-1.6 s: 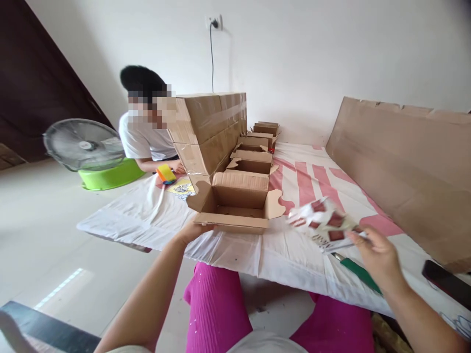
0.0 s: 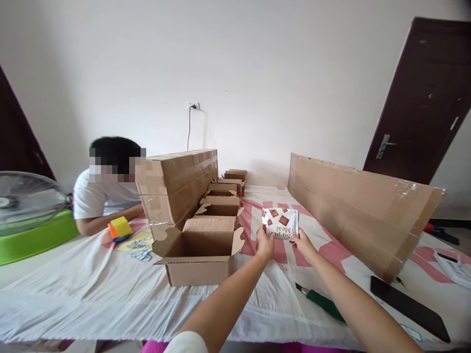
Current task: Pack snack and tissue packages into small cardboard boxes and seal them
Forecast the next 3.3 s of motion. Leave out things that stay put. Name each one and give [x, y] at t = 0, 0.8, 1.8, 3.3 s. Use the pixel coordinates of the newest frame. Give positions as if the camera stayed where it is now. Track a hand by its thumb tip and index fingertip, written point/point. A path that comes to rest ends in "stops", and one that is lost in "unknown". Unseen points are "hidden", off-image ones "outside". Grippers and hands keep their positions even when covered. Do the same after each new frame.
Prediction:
white and brown snack packet: [280, 223] [238, 290] [211, 293] [201, 275]
left hand: [273, 234]/[263, 223] [227, 299]/[217, 287] unknown
right hand: [290, 232]/[291, 231] [252, 297]/[250, 282] [227, 298]/[229, 284] [225, 306]/[221, 296]

